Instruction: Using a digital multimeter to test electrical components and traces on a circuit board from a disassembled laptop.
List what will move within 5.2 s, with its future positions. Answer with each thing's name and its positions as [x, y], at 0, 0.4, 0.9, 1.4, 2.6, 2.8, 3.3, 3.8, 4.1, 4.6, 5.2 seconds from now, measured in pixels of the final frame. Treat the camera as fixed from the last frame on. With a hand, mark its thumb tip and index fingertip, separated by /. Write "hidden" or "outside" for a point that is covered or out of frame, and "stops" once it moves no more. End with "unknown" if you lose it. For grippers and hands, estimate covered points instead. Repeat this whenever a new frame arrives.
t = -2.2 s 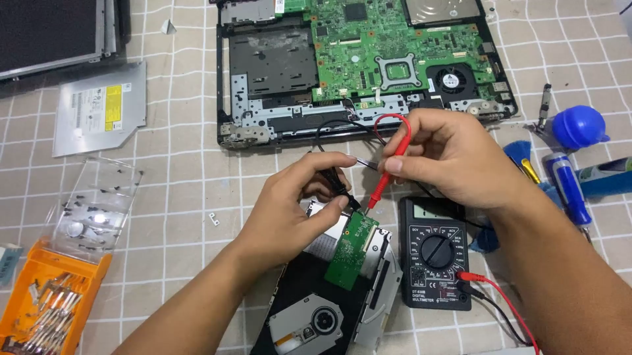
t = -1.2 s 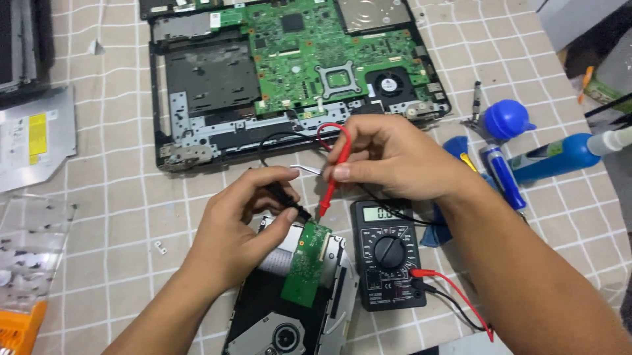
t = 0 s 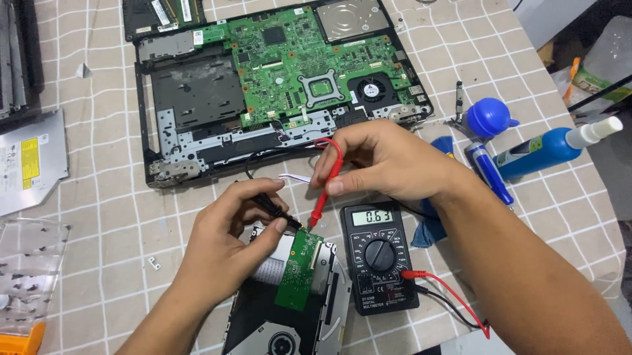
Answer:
red multimeter probe: [325, 191] [324, 191] [328, 193] [327, 193] [326, 195] [326, 194] [324, 197] [322, 201] [324, 197] [391, 175] [363, 282]
black multimeter probe: [274, 210] [271, 210] [270, 210] [269, 210] [269, 210] [268, 209] [270, 212] [271, 217] [260, 213] [232, 219] [268, 225]
small green circuit board: [299, 270] [299, 270] [299, 270] [299, 270] [299, 270] [299, 270] [299, 270] [299, 270] [299, 270] [299, 270] [308, 297]
opened laptop optical drive: [281, 306] [281, 306] [281, 306] [281, 306] [281, 306] [281, 306] [281, 306] [281, 306] [281, 306] [281, 306] [278, 318]
left hand: [283, 223]/[281, 185] [280, 223]/[278, 176] [279, 226]/[277, 178] [279, 225]/[276, 177] [282, 226]/[277, 178] [279, 225]/[277, 178] [276, 227]/[273, 177] [280, 230]/[277, 180] [271, 226]/[266, 175] [224, 218]/[257, 196] [285, 321]/[296, 256]
right hand: [328, 193]/[323, 179] [332, 187]/[325, 173] [336, 187]/[328, 175] [336, 187]/[330, 175] [334, 188]/[328, 176] [333, 188]/[327, 176] [330, 197]/[320, 179] [326, 205]/[316, 184] [329, 190]/[327, 178] [374, 199]/[364, 197] [321, 312]/[354, 274]

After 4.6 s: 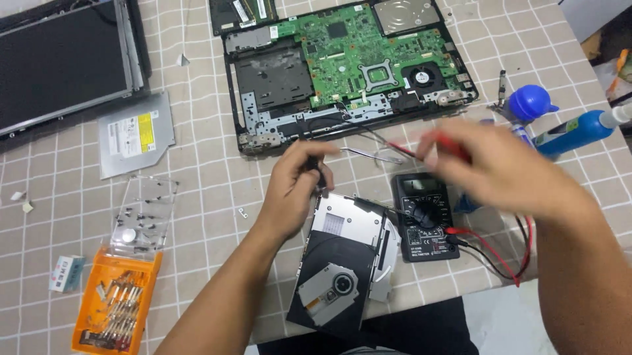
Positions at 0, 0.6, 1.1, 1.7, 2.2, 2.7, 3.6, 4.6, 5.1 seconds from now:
red multimeter probe: [444, 143] [414, 231] [450, 246] [415, 254] [517, 236] [486, 212] outside [616, 327] hidden
black multimeter probe: [317, 173] [342, 180] [302, 249] [310, 277] [329, 232] [325, 251] [334, 223] [342, 316] [341, 308]
small green circuit board: [370, 204] [377, 231] [392, 247] [372, 270] [374, 263] [375, 263] [372, 256] stops
opened laptop optical drive: [339, 261] [337, 260] [335, 261] [361, 259] [361, 256] stops
black digital multimeter: [425, 216] [425, 216] [425, 216] [425, 216] [425, 216] [432, 207] stops
left hand: [310, 172]/[337, 156] [353, 254]/[362, 206] outside/[326, 269] [356, 337]/[339, 280] [359, 283]/[351, 244] [375, 291]/[350, 249] [347, 240]/[316, 174] [356, 334]/[354, 327] [360, 307]/[368, 285]
right hand: [429, 162]/[419, 162] [379, 252]/[406, 226] [408, 255]/[415, 247] [390, 256]/[394, 243] [451, 239]/[505, 214] [432, 240]/[462, 183] outside/[613, 240] [590, 327]/[563, 322] unknown

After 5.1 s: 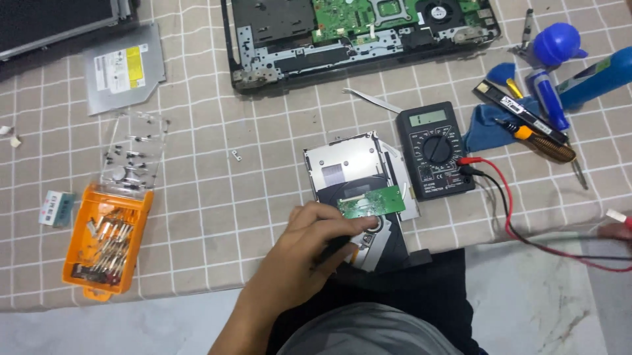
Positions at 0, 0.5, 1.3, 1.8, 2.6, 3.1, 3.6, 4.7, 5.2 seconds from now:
black multimeter probe: [334, 248] [336, 238] [339, 224] [341, 218] [339, 220] [337, 222] [337, 219] [332, 224] [333, 224]
left hand: [353, 249]/[363, 225] [361, 315]/[371, 299] [329, 238]/[334, 232] [340, 229]/[341, 218] [339, 231]/[340, 214] [339, 232]/[339, 216] [336, 231]/[338, 212] [341, 233]/[340, 214] [343, 233]/[341, 212]

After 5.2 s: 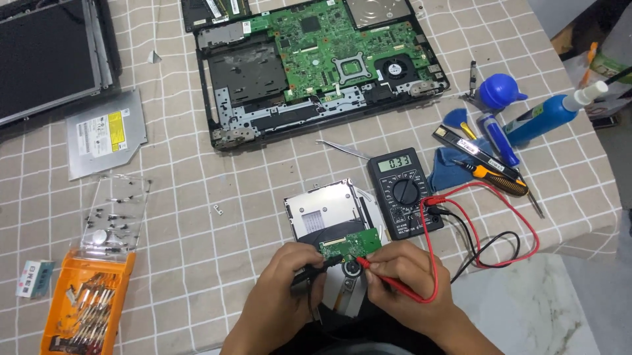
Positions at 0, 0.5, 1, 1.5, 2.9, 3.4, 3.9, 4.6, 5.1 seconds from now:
left hand: [325, 279]/[321, 259] [321, 276]/[318, 262] [321, 274]/[300, 246] stops

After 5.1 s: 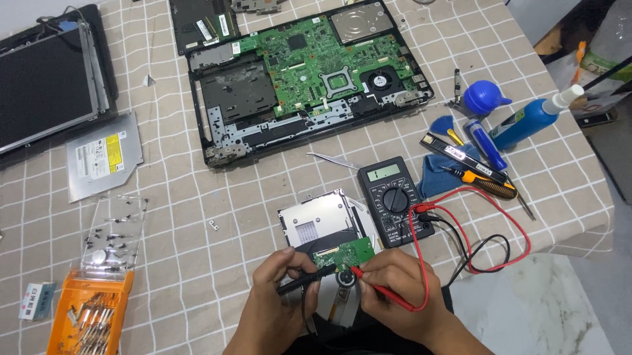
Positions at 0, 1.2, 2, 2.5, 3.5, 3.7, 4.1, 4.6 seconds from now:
red multimeter probe: [379, 287] [403, 315] outside [423, 334] [392, 300] [383, 281] [365, 273] [365, 273]
black multimeter probe: [306, 280] [309, 309] outside [320, 351] [279, 319] [281, 301] [283, 287] [289, 289]
left hand: [314, 288]/[291, 252] [321, 319]/[298, 316] outside [338, 354]/[318, 349] [294, 316]/[288, 305] [294, 302]/[282, 297] [285, 294]/[285, 282] [292, 297]/[291, 284]
right hand: [361, 280]/[365, 281] [369, 305]/[360, 282] outside/[392, 338] [371, 325]/[373, 316] [370, 287]/[357, 280] [369, 278]/[380, 270] [353, 276]/[359, 273] [349, 275]/[357, 272]

